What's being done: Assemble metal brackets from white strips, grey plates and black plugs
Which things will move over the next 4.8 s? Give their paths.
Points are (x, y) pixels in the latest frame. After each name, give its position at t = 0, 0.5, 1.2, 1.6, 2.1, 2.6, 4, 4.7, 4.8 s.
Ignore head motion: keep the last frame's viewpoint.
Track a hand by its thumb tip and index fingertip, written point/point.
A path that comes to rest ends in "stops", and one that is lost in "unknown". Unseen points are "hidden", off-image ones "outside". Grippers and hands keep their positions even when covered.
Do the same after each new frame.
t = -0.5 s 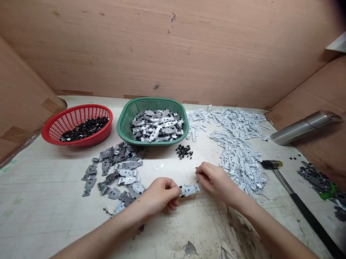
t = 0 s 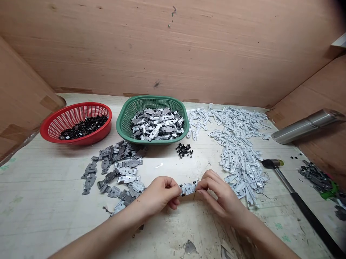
grey metal plate: (188, 189) (188, 189) (189, 189) (189, 189) (191, 189) (190, 189) (173, 124) hidden hidden
white strip: hidden hidden hidden (209, 171) (192, 187) (192, 187) (174, 123) hidden hidden
grey metal plate: hidden hidden hidden hidden hidden hidden hidden (168, 170) (177, 187)
left hand: (182, 191)/(180, 196) (181, 191)/(178, 193) (183, 191)/(178, 194) (183, 190)/(178, 194) (185, 189)/(179, 194) (186, 189)/(179, 195) (157, 162)/(155, 156) (159, 171)/(165, 172) (167, 183)/(176, 188)
right hand: (201, 190)/(198, 194) (194, 137)/(196, 136) (208, 159)/(201, 160) (217, 167)/(217, 171) (202, 180)/(202, 185) (202, 180)/(202, 187) (183, 128)/(184, 135) (195, 149)/(192, 149) (193, 152)/(190, 152)

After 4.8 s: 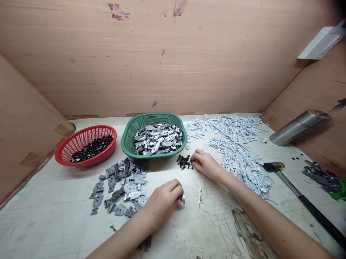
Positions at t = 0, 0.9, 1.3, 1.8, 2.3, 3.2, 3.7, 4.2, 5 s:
grey metal plate: (182, 199) (190, 204) (190, 203) (193, 204) (193, 200) (185, 184) stops
white strip: (204, 147) (204, 147) (204, 147) (204, 147) (204, 147) (204, 147) (204, 147) (203, 154) (186, 182)
small black plug: hidden (190, 198) (192, 200) (190, 203) (187, 200) (178, 186) stops
left hand: (172, 196)/(180, 200) (192, 203)/(189, 204) (189, 202)/(188, 199) (191, 203)/(186, 199) (188, 196)/(183, 195) (181, 183)/(178, 189) stops
right hand: (194, 162)/(191, 163) (198, 207)/(192, 210) (200, 210)/(194, 212) (200, 210)/(193, 213) (195, 197)/(196, 194) (196, 181)/(195, 182) (204, 163)/(199, 161) (206, 155)/(202, 157) (193, 176)/(199, 184)

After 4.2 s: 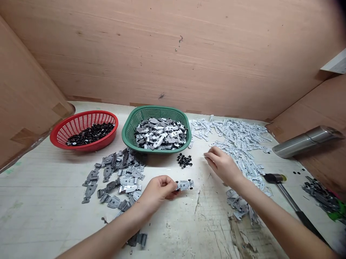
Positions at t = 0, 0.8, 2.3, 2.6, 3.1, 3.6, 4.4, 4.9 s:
grey metal plate: (185, 185) (186, 185) (183, 184) (184, 186) (177, 146) hidden hidden hidden
white strip: (207, 155) (188, 182) (185, 183) (188, 185) (182, 146) hidden hidden hidden
pile of grey plates: (117, 180) (117, 180) (117, 180) (117, 180) (117, 180) (121, 195) (134, 172) (134, 172)
left hand: (181, 183)/(176, 189) (181, 183)/(177, 189) (187, 189)/(183, 181) (185, 191)/(183, 180) (171, 182)/(165, 156) (128, 256)/(125, 189) (139, 225)/(136, 207) (182, 200)/(190, 198)
right hand: (209, 158)/(205, 159) (195, 177)/(200, 187) (195, 182)/(196, 190) (197, 182)/(197, 188) (187, 153)/(189, 159) (217, 184)/(217, 183) (195, 149)/(191, 152) (206, 169)/(200, 168)

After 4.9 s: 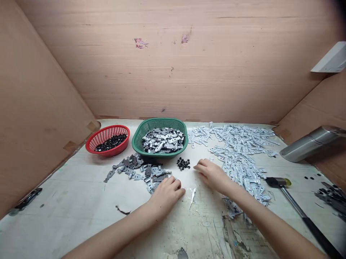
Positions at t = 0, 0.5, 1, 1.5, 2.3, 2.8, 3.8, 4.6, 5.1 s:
grey metal plate: hidden (195, 192) (194, 186) (189, 187) (187, 187) (188, 187) (192, 185) stops
small black plug: hidden hidden (199, 176) (189, 183) (186, 186) stops
small black plug: hidden hidden hidden hidden hidden hidden (188, 163) (197, 185) (197, 184)
left hand: (178, 194)/(184, 193) (190, 182)/(186, 187) (189, 184)/(184, 188) (188, 186)/(185, 190) (186, 187)/(184, 192) (185, 186)/(184, 191) stops
right hand: (201, 170)/(196, 169) (196, 173)/(195, 174) (201, 178)/(201, 177) (194, 187)/(192, 188) (190, 192)/(188, 192) (192, 190)/(189, 191) (192, 164)/(188, 164) (200, 183)/(199, 184) (202, 188)/(200, 190)

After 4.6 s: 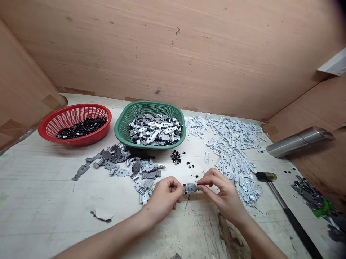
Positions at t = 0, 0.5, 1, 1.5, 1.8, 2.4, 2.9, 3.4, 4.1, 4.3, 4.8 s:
small black plug: (184, 187) (183, 186) (183, 187) (183, 188) (184, 193) (186, 194) (188, 195) (181, 202) (185, 187) stops
right hand: (202, 185)/(199, 186) (203, 190)/(200, 192) (203, 191)/(199, 193) (194, 201)/(187, 196) (193, 199)/(189, 196) (191, 193)/(187, 194) (193, 189)/(188, 190) (190, 206)/(190, 208) (194, 191)/(189, 195) (192, 190)/(188, 195) (214, 166)/(209, 167)

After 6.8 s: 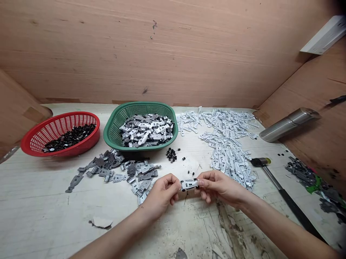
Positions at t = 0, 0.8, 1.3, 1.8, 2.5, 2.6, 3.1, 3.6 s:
grey metal plate: (189, 186) (179, 150) hidden hidden hidden hidden hidden hidden
white strip: (190, 183) (180, 147) hidden hidden hidden hidden hidden hidden
left hand: (183, 182)/(179, 189) (171, 171)/(170, 165) (174, 180)/(180, 183) (184, 181)/(188, 181) (187, 183)/(179, 188) (186, 183)/(179, 188) (186, 185)/(179, 190) (182, 186)/(177, 188)
right hand: (198, 182)/(198, 189) (185, 153)/(187, 159) (189, 162)/(191, 164) (198, 171)/(195, 173) (189, 189)/(184, 190) (189, 188)/(185, 190) (187, 186)/(185, 188) (187, 192)/(180, 195)

